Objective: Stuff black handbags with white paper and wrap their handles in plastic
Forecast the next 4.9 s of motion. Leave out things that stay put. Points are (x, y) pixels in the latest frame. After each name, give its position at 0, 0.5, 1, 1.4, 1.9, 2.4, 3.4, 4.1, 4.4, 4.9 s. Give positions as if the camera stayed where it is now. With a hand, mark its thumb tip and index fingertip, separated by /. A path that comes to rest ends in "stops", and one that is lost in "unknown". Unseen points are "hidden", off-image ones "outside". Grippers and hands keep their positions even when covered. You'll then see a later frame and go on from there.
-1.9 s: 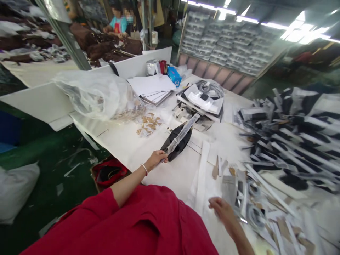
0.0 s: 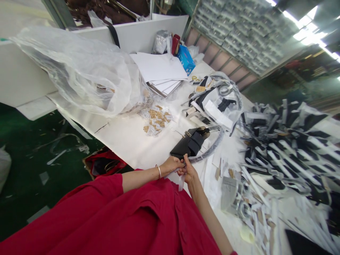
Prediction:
black handbag with plastic-wrapped handle: (190, 144) (190, 144) (190, 143) (185, 145) (185, 145) (185, 145) (185, 145) (185, 145) (183, 151) (195, 137)
clear plastic strap sleeve: (181, 183) (179, 183) (180, 177) hidden hidden hidden hidden hidden hidden (214, 150)
black handbag wrapped with white strips: (220, 106) (220, 106) (220, 106) (220, 106) (220, 106) (220, 106) (240, 87) (233, 89) stops
stack of wrapped handbags: (207, 118) (207, 118) (207, 118) (207, 118) (207, 116) (207, 121) (215, 109) stops
left hand: (187, 165)/(181, 167) (183, 164)/(179, 166) (183, 162)/(179, 164) (175, 151)/(173, 153) (185, 123)/(184, 112) (187, 120)/(185, 113) (230, 72)/(220, 67) (214, 89)/(216, 78) (218, 119)/(218, 115) (219, 147)/(216, 152)

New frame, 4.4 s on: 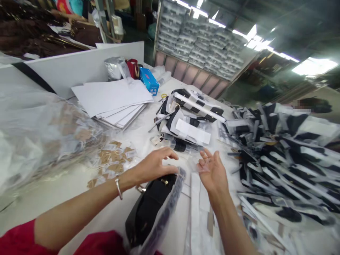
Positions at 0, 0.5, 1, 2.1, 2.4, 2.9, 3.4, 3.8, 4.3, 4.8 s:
black handbag with plastic-wrapped handle: (152, 208) (162, 185) (159, 195) (148, 232) (150, 219) (150, 219) (140, 243) (143, 251) (144, 248) (143, 252)
left hand: (176, 167)/(177, 158) outside outside (150, 227)/(169, 218) outside outside outside outside outside outside
right hand: (217, 149)/(207, 149) outside/(166, 238) outside outside outside outside outside outside outside outside

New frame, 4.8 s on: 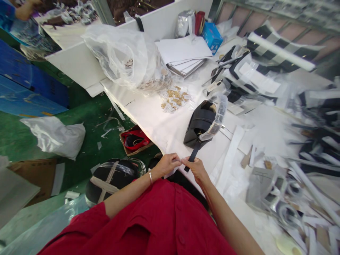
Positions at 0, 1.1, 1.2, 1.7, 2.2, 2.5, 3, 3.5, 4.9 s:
left hand: (181, 164)/(179, 164) (180, 168)/(177, 165) (180, 166)/(177, 164) (174, 159)/(174, 157) (178, 158)/(177, 152) (183, 161)/(182, 155) (181, 164)/(178, 166) (176, 163)/(174, 162) (181, 167)/(176, 167)
right hand: (182, 160)/(184, 161) (188, 157)/(191, 160) (188, 157)/(191, 161) (193, 165)/(195, 160) unknown

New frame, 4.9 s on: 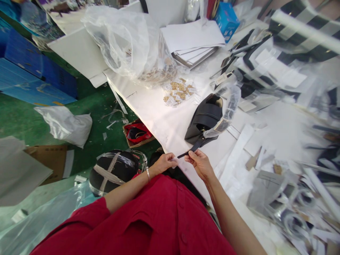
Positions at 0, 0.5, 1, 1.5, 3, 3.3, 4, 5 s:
black handbag with plastic-wrapped handle: (205, 120) (207, 119) (207, 118) (205, 117) (217, 116) (215, 115) (210, 117) (204, 116)
clear plastic strap sleeve: (176, 164) (179, 171) (192, 149) (192, 153) (191, 134) (183, 137) (181, 133) (181, 129)
left hand: (178, 164)/(173, 163) (184, 161)/(181, 163) (193, 138)/(193, 143) (196, 139)/(193, 140) (196, 137)/(189, 139) (192, 132)/(186, 135) (188, 132)/(182, 132) (184, 131)/(181, 134)
right hand: (190, 152)/(190, 153) (190, 152)/(190, 154) (202, 149)/(198, 148) (200, 139)/(201, 143) (199, 131)/(198, 135) (191, 125)/(192, 131) (295, 223)/(284, 219) (244, 199)/(247, 205)

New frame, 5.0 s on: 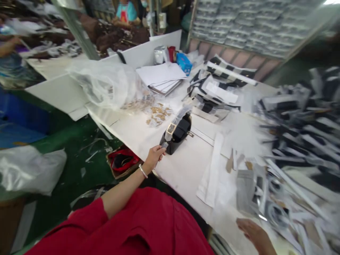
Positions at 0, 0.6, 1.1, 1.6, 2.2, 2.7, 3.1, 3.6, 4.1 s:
clear plastic strap sleeve: (163, 147) (160, 150) (161, 154) (158, 156) (162, 151) (162, 153) (160, 161) stops
left hand: (166, 149)/(163, 152) (163, 150)/(162, 154) (163, 150)/(162, 155) (164, 150)/(162, 155) (165, 149)/(164, 156) (163, 151)/(164, 157) (160, 142)/(163, 148) (162, 147)/(163, 149) (160, 147)/(161, 149)
right hand: (227, 199)/(231, 205) (163, 146)/(166, 152) (164, 153)/(167, 152) unknown

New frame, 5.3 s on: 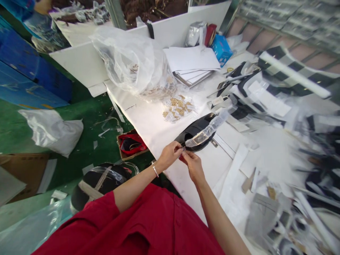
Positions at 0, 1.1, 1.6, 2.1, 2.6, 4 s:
black handbag with plastic-wrapped handle: (198, 132) (197, 130) (199, 140) (204, 156) (206, 154) (201, 148)
clear plastic strap sleeve: (180, 152) (172, 151) (172, 146) (179, 145) (181, 139) (190, 128)
right hand: (183, 151)/(180, 151) (179, 143)/(177, 149) (206, 169)/(211, 169) (209, 180)/(221, 186) (225, 173)/(229, 177) (192, 159)/(202, 154)

